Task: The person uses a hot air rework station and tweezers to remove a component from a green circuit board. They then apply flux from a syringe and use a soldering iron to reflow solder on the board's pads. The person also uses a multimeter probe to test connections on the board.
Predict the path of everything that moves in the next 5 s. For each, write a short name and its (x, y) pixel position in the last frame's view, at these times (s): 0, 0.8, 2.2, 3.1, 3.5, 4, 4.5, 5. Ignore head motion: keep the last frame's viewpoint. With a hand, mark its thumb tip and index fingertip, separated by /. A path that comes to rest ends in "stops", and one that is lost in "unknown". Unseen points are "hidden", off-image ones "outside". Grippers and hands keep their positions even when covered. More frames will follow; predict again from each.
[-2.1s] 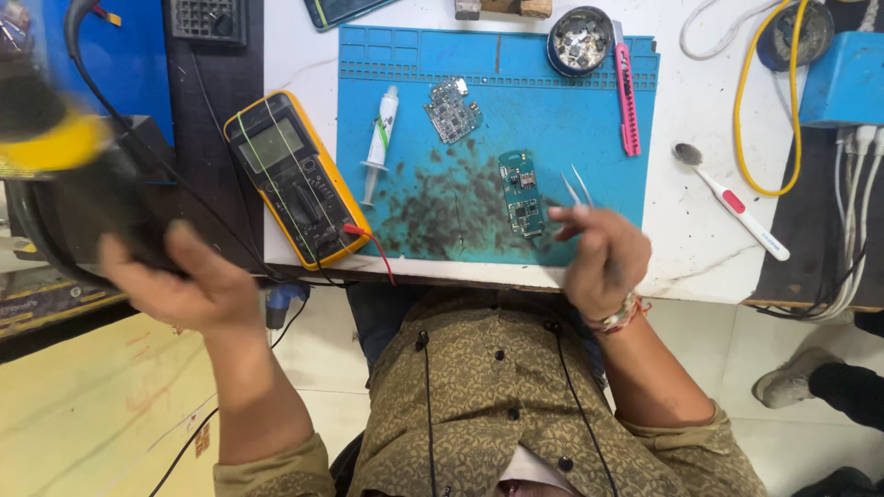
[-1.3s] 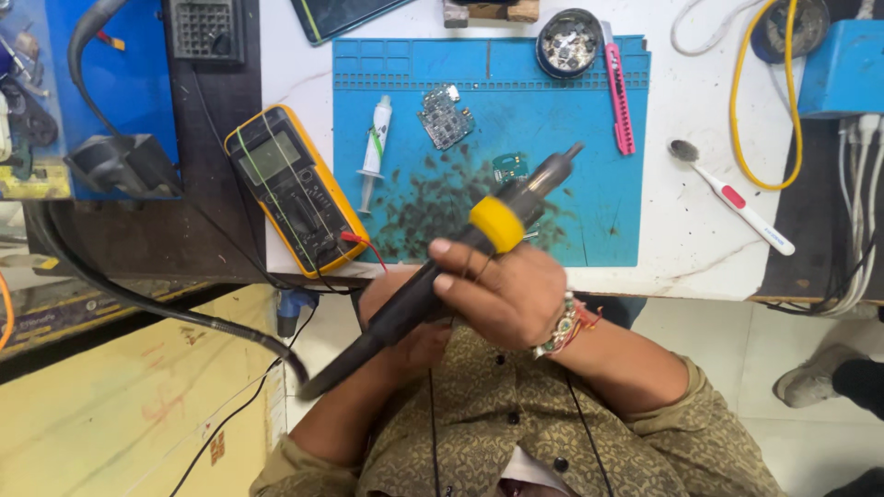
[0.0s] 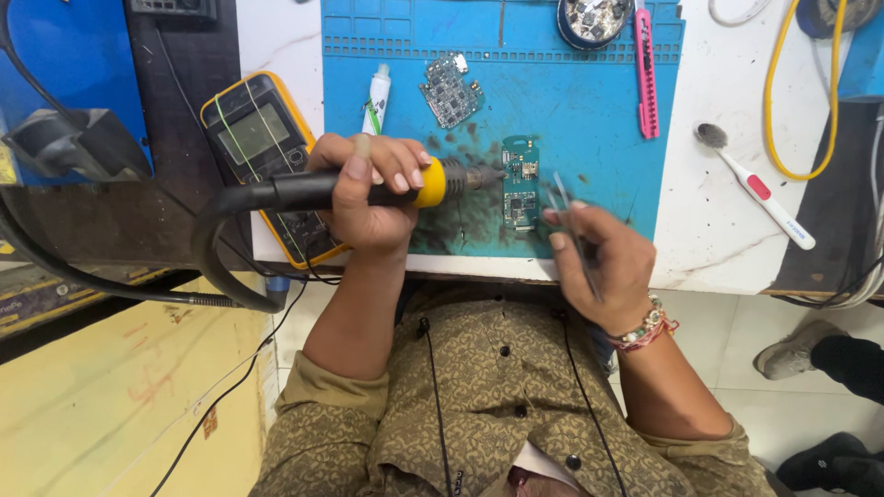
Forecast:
metal tweezers: (575, 235) (604, 181) (592, 187) stops
left hand: (358, 157)/(365, 171) (378, 170)/(384, 180) (378, 167)/(383, 175) (378, 166)/(384, 173) (380, 165)/(385, 173) (378, 167)/(384, 175) (376, 163)/(384, 171) (379, 142)/(385, 153)
right hand: (564, 229)/(573, 207) (574, 183)/(581, 172) (561, 190)/(564, 177) stops

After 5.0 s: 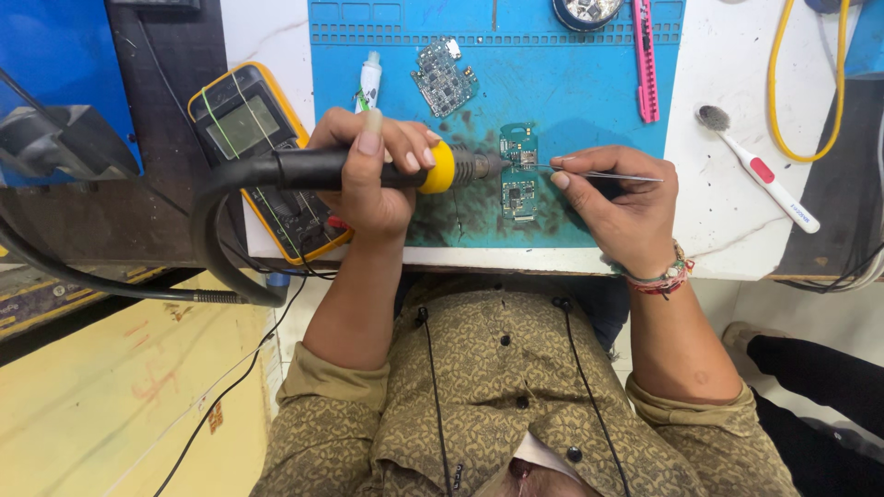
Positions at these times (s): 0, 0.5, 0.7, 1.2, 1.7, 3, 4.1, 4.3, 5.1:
black and yellow hot air gun: (391, 168) (392, 160) (398, 162) (410, 171) stops
metal tweezers: (594, 174) (594, 174) (593, 174) (591, 173) (592, 174) (589, 173) (590, 174) (590, 174) (644, 184)
left hand: (368, 131)/(374, 142) (372, 115)/(379, 128) (379, 112)/(386, 126) (401, 124)/(405, 137) (406, 130)/(408, 142) stops
right hand: (562, 177)/(567, 166) (562, 178)/(567, 168) (561, 177)/(566, 166) (560, 176)/(565, 165) (560, 177)/(565, 164) (558, 176)/(563, 163) (558, 177)/(563, 162) (559, 178)/(562, 163) (616, 187)/(622, 172)

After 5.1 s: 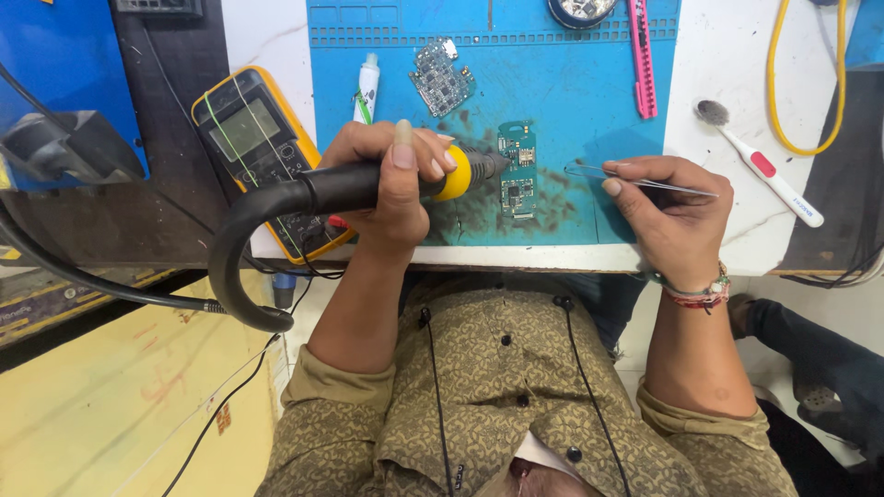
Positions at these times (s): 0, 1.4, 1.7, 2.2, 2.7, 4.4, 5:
metal tweezers: (644, 182) (563, 206) (563, 206) (563, 206) (562, 204) (640, 195) (639, 196)
right hand: (616, 185)/(621, 170) (547, 199)/(550, 187) (547, 199)/(550, 188) (546, 198)/(549, 187) (545, 198)/(548, 187) (617, 193)/(627, 179) (613, 193)/(623, 179)

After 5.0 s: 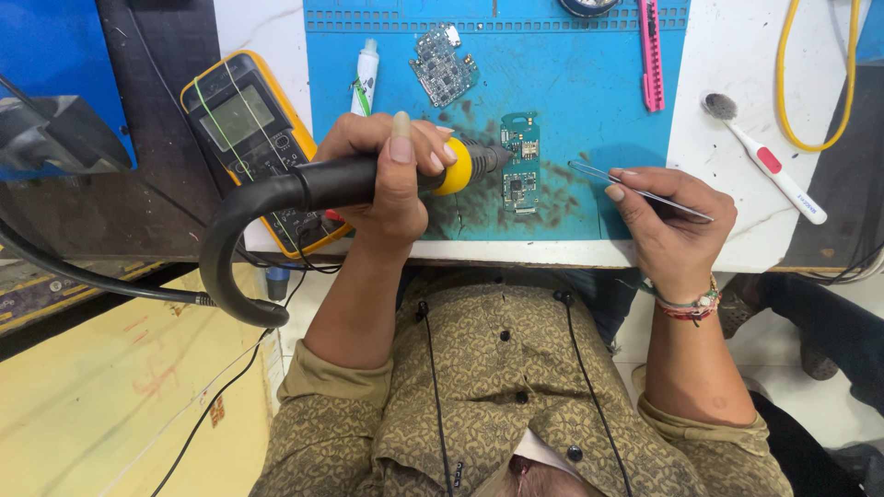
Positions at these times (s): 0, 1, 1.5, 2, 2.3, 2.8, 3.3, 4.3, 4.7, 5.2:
black and yellow hot air gun: (407, 171) (408, 172) (408, 173) (408, 172) (407, 172) (397, 185) (115, 261) (61, 149) stops
metal tweezers: (642, 192) (598, 172) (597, 171) (597, 170) (598, 170) (604, 171) (608, 166) (618, 163) (563, 163) (633, 209)
left hand: (399, 128)/(399, 141) (400, 128)/(402, 141) (399, 132)/(401, 141) (399, 132)/(401, 144) (398, 133)/(400, 143) (386, 164)/(389, 169) (9, 386)/(46, 276) (116, 245)/(151, 202) (444, 204)/(434, 178) (505, 192)/(495, 131)
right hand: (616, 189)/(626, 174) (566, 173)/(570, 158) (567, 173)/(571, 158) (566, 173)/(570, 157) (568, 172)/(573, 158) (571, 174)/(577, 161) (577, 168)/(586, 156) (586, 157)/(590, 142) (517, 202)/(546, 150) (625, 184)/(615, 160)

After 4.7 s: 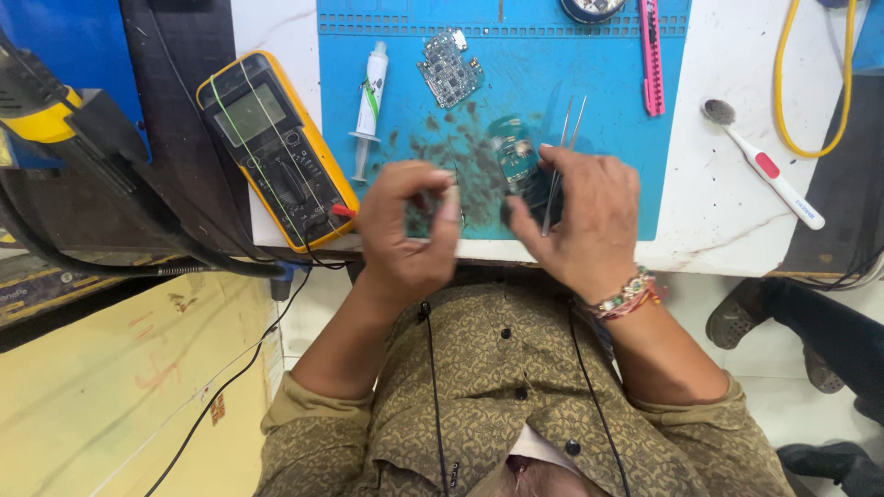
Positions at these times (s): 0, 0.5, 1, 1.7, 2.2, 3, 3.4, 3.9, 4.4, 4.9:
metal tweezers: (561, 163) (628, 208) (586, 215) (575, 211) (574, 210) (587, 211) (604, 199) (607, 192) (571, 204) (567, 203)
white flux syringe: (370, 108) (370, 108) (370, 108) (370, 108) (370, 108) (370, 108) (378, 96) (458, 163) (463, 162) (465, 164)
left hand: (445, 200)/(437, 174) (504, 192)/(495, 133) (508, 193)/(492, 148) (507, 196)/(493, 149) (507, 195)/(493, 148) (507, 194)/(493, 144) (396, 111)/(360, 88) (475, 164)/(456, 137) stops
right hand: (516, 201)/(545, 150) (621, 184)/(610, 161) (564, 201)/(571, 183) (549, 195)/(561, 184) (547, 192)/(560, 181) (561, 190)/(570, 182) (580, 189)/(593, 170) (586, 194)/(597, 176) (545, 199)/(551, 181) (539, 197)/(548, 176)

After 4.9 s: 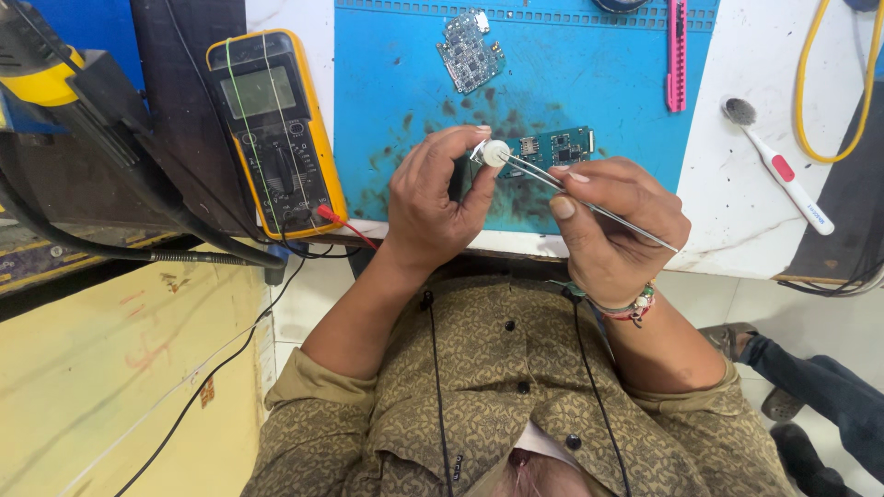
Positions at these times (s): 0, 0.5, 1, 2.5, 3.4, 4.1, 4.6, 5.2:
white flux syringe: (483, 157) (484, 158) (484, 159) (401, 71) stops
left hand: (495, 165)/(479, 134) (495, 162)/(480, 134) (497, 163)/(478, 134) (522, 190)/(514, 156) stops
right hand: (561, 196)/(573, 175) (560, 196)/(571, 178) (560, 196)/(571, 178) (579, 196)/(581, 183) (578, 199)/(578, 189) (577, 197)/(578, 185) (577, 198)/(578, 189) (591, 192)/(596, 176)

